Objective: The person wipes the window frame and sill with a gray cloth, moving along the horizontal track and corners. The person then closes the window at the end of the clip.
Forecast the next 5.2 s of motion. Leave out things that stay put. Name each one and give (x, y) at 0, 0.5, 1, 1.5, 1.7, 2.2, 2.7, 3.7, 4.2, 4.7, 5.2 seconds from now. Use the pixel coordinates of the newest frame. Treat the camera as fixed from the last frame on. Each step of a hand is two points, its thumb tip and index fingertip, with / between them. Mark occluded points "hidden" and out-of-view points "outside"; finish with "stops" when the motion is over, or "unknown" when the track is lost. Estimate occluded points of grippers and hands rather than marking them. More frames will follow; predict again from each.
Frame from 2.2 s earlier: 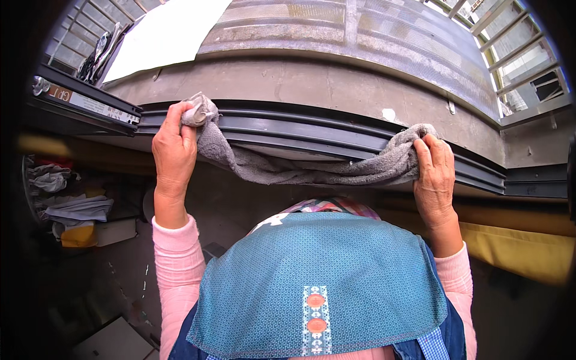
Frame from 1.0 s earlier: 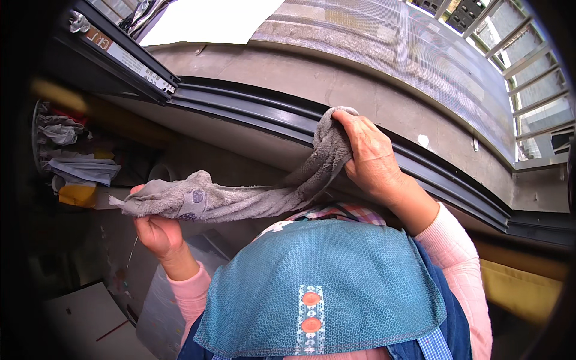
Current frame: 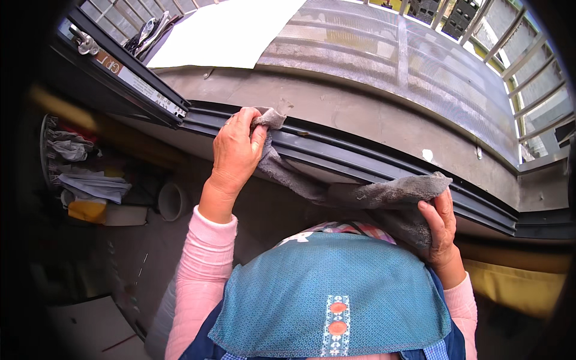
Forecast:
gray cloth: (351, 194) (350, 191) (409, 199) (405, 192) (403, 186) (345, 202) (323, 196) (275, 197) (217, 205) (192, 185) (155, 199)
left hand: (264, 126)/(257, 117) (256, 136)/(254, 123) (316, 158)/(329, 138) (383, 179)/(406, 163) (388, 176)/(408, 163) (229, 127)/(227, 112) (208, 121)/(212, 111) (279, 200)/(262, 164) (199, 195)/(195, 187) (156, 171)/(157, 162) unknown
right hand: (407, 223)/(418, 202) (434, 205)/(438, 198) (433, 206)/(437, 202) (431, 207)/(435, 194) (432, 205)/(435, 190) (432, 205)/(435, 187) (400, 195)/(402, 168) (286, 209)/(266, 191) (344, 222)/(338, 209) (340, 225)/(334, 213) (274, 238)/(260, 208)

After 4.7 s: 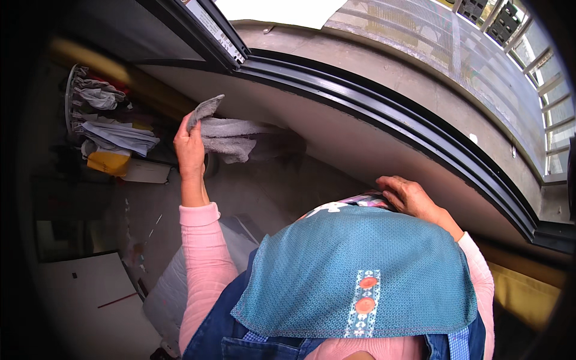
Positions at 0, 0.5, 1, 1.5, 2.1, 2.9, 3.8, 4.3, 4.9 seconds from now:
gray cloth: (234, 137) (216, 122) (434, 111) (416, 114) (430, 121) (282, 63) (496, 174) (468, 142) (334, 61)
right hand: (384, 194)/(379, 182) (317, 199)/(306, 167) (526, 161)/(539, 147) (490, 192)/(496, 173) (468, 159)/(469, 155) (301, 70)/(305, 72) (511, 198)/(511, 186) (497, 99)/(485, 83) (261, 79)/(245, 68)

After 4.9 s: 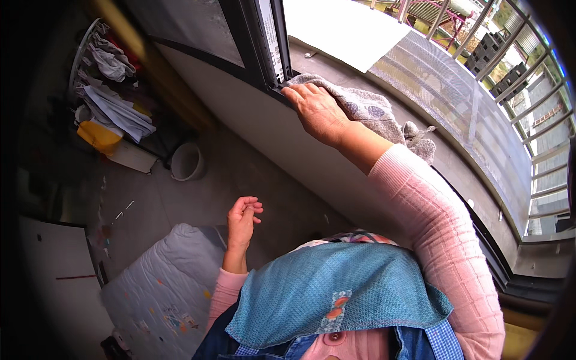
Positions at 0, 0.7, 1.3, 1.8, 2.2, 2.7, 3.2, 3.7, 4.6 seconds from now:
gray cloth: (371, 110) (379, 118) (478, 224) (508, 266) (498, 262) (498, 258) (474, 224) (381, 171) (424, 181)
left hand: (251, 205)/(256, 199) (266, 196)/(272, 192) (330, 126)/(342, 119) (383, 114)/(385, 107) (389, 119)/(390, 113) (386, 118)/(388, 113) (410, 135)/(416, 128) (363, 196)/(366, 161) (356, 141)/(368, 125)
right hand: (297, 105)/(283, 88) (298, 111)/(301, 99) (439, 225)/(445, 223) (487, 269)/(490, 268) (489, 274)/(513, 264) (489, 273)/(505, 264) (462, 242)/(484, 231) (382, 199)/(393, 160) (469, 225)/(481, 205)

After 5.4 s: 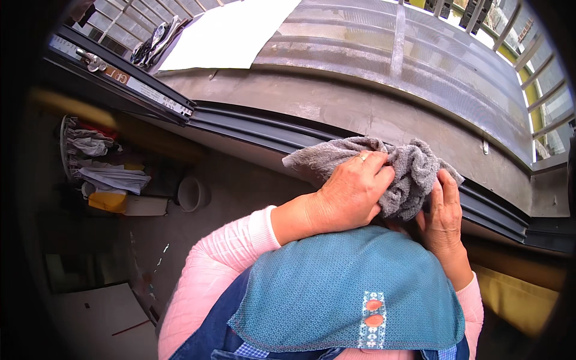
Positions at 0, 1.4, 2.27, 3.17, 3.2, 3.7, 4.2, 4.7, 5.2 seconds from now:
gray cloth: (396, 173) (390, 154) (247, 107) (338, 152) (326, 148) (287, 134) stops
left hand: (372, 198)/(388, 171) (312, 137)/(323, 101) (151, 108)/(169, 83) (266, 133)/(260, 107) (265, 133)/(259, 108) (222, 89)/(220, 81) stops
right hand: (420, 204)/(431, 174) (477, 203)/(477, 190) (459, 162)/(464, 159) (409, 205)/(420, 195) (418, 206)/(426, 195) (435, 188)/(435, 185) (449, 183)/(451, 179) (440, 190)/(439, 184) (426, 201)/(425, 193)

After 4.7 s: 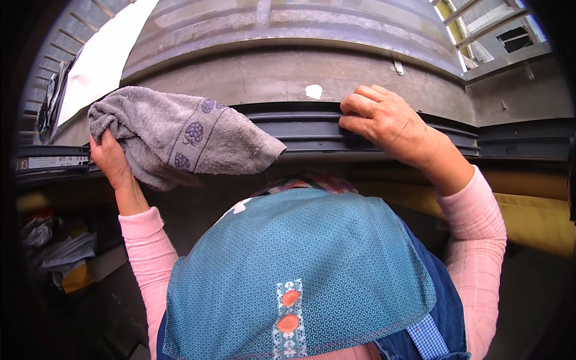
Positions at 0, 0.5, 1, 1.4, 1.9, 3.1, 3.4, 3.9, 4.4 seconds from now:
gray cloth: (180, 135) (181, 135) (182, 135) (183, 134) (165, 127) (296, 140) (229, 147) (280, 137) (424, 148)
left hand: (102, 121)/(101, 113) (103, 120)/(103, 113) (103, 121)/(103, 114) (104, 121)/(104, 113) (88, 133)/(90, 115) (210, 166)/(209, 132) (192, 161)/(196, 135) (217, 153)/(209, 121) (356, 168)/(396, 139)
right hand: (355, 131)/(351, 124) (340, 150)/(335, 141) (337, 155)/(327, 145) (359, 143)/(357, 136) (278, 181)/(272, 146) (401, 163)/(408, 143) (285, 178)/(275, 155) (335, 152)/(328, 124) (462, 143)/(467, 133)

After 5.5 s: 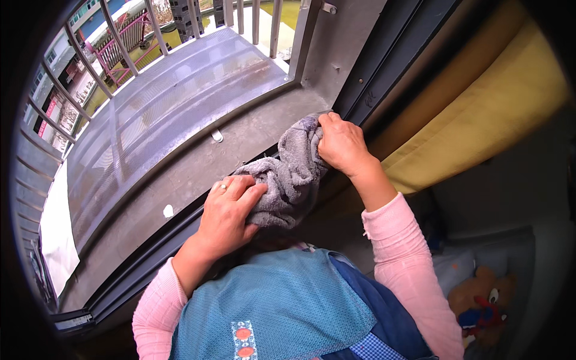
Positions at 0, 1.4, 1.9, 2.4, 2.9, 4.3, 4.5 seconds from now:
right hand: (327, 132)/(323, 124) (342, 142)/(336, 127) (341, 147)/(342, 131) (334, 156)/(331, 139) (348, 141)/(336, 131) (346, 141)/(341, 128) (349, 145)/(340, 126)

